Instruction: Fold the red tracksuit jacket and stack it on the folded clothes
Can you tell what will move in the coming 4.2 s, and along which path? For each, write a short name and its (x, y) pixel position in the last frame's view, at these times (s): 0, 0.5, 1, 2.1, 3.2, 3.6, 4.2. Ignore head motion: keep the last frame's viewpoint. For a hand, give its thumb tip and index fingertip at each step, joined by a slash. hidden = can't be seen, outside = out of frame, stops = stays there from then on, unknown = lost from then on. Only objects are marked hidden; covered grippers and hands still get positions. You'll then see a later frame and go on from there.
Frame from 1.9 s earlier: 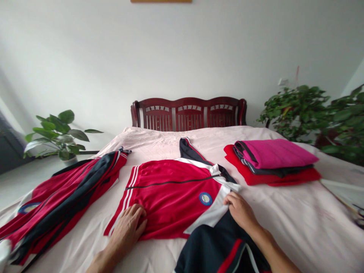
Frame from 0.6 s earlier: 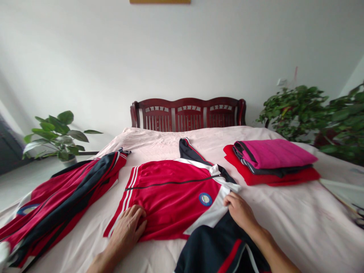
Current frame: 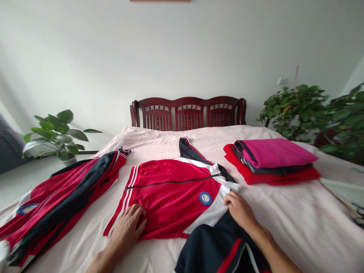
left hand: (146, 219)/(145, 220) (142, 187)/(142, 193) (150, 175)/(148, 170) (144, 213)/(149, 197) (123, 238)/(131, 224) (119, 237)/(126, 220) (113, 230)/(119, 222)
right hand: (232, 204)/(226, 205) (224, 188)/(218, 190) (203, 172)/(205, 166) (216, 198)/(209, 188) (228, 253)/(227, 262) (261, 195)/(260, 191) (213, 222)/(208, 220)

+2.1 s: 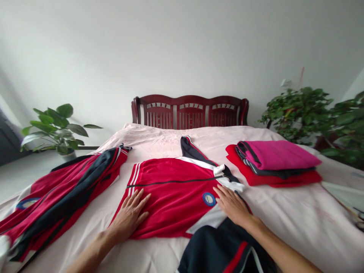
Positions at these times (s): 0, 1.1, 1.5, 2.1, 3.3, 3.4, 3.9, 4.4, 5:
red tracksuit jacket with navy sleeves: (179, 196) (179, 199) (179, 195) (179, 193) (177, 184) (178, 184) (179, 186) stops
left hand: (147, 211)/(151, 195) (125, 236)/(133, 222) (121, 235)/(129, 217) (115, 227)/(121, 220) (128, 186)/(126, 189) (128, 186)/(127, 182) (153, 201)/(156, 190) (155, 198)/(156, 187) (133, 188)/(152, 180)
right hand: (219, 198)/(212, 188) (234, 255)/(232, 264) (264, 196)/(263, 193) (216, 222)/(212, 221) (205, 187)/(200, 184) (202, 192)/(196, 185) (226, 184)/(225, 176) (237, 167)/(234, 168) (186, 242)/(175, 238)

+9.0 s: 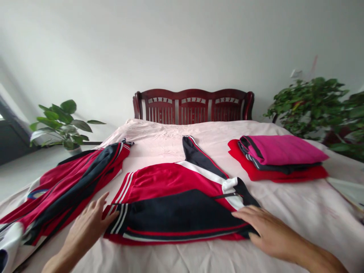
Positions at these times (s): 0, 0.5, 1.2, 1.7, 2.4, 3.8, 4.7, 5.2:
right hand: (249, 228)/(229, 216) (183, 217)/(181, 198) (247, 201)/(239, 193) (245, 208)/(247, 208) (257, 214)/(255, 213) (249, 218)/(243, 220) (247, 196)/(242, 192) (229, 182)/(229, 179)

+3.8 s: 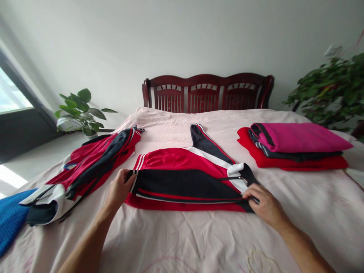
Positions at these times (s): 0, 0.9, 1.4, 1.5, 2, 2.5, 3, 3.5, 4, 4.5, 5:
red tracksuit jacket with navy sleeves: (188, 180) (189, 180) (188, 182) (189, 181) (189, 182) (186, 182) (186, 182) (184, 177) (182, 177) stops
left hand: (136, 174)/(132, 176) (138, 175)/(128, 170) (139, 172)/(131, 165) (138, 173)/(131, 166) (164, 164)/(165, 165) (170, 170)/(165, 159) (170, 168)/(167, 160) (153, 154)/(156, 154) (158, 153)/(156, 158) (155, 154)/(155, 157) (153, 149)/(153, 152)
right hand: (252, 198)/(245, 199) (252, 179)/(248, 176) (235, 167)/(236, 165) (236, 167)/(238, 165) (190, 165)/(186, 165) (182, 167)/(180, 159) (188, 158)/(187, 152) (191, 156)/(187, 153) (177, 152)/(176, 155) (177, 152)/(177, 152) (177, 144)/(176, 145)

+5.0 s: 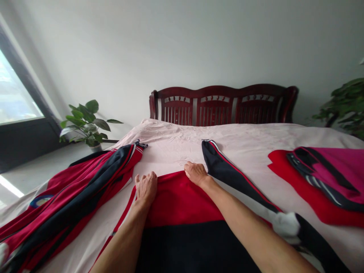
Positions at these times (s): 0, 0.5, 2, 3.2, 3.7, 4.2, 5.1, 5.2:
red tracksuit jacket with navy sleeves: (192, 224) (192, 225) (197, 225) (196, 221) (196, 222) (195, 224) (209, 240) (211, 242)
left hand: (155, 176)/(155, 180) (152, 174)/(150, 178) (156, 170)/(161, 169) (173, 199)/(171, 185) (172, 196)/(171, 185) (153, 185)/(154, 175) (159, 225)/(169, 226) (181, 218)/(185, 225)
right hand: (187, 170)/(185, 170) (186, 173)/(184, 172) (232, 187)/(228, 177) (224, 166)/(223, 164) (215, 193)/(206, 190) (213, 178)/(211, 178) (266, 188)/(257, 180) (263, 192)/(249, 178)

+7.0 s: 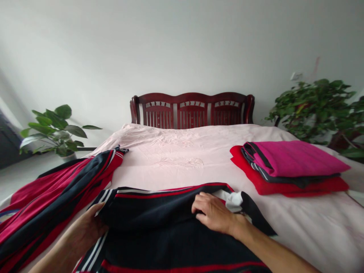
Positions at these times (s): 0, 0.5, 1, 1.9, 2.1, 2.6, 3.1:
red tracksuit jacket with navy sleeves: (177, 229) (180, 231) (171, 232) (178, 235) (175, 236) (175, 235) (174, 243)
left hand: (107, 208)/(108, 205) (112, 206)/(111, 198) (198, 230)/(202, 231) (106, 213)/(113, 210) (100, 225)/(98, 226) (101, 236)/(103, 215) (95, 257)/(97, 247)
right hand: (201, 216)/(195, 214) (212, 200)/(208, 202) (217, 186)/(217, 188) (206, 195)/(202, 187) (192, 224)/(183, 211) (202, 224)/(200, 203) (215, 246)/(216, 246)

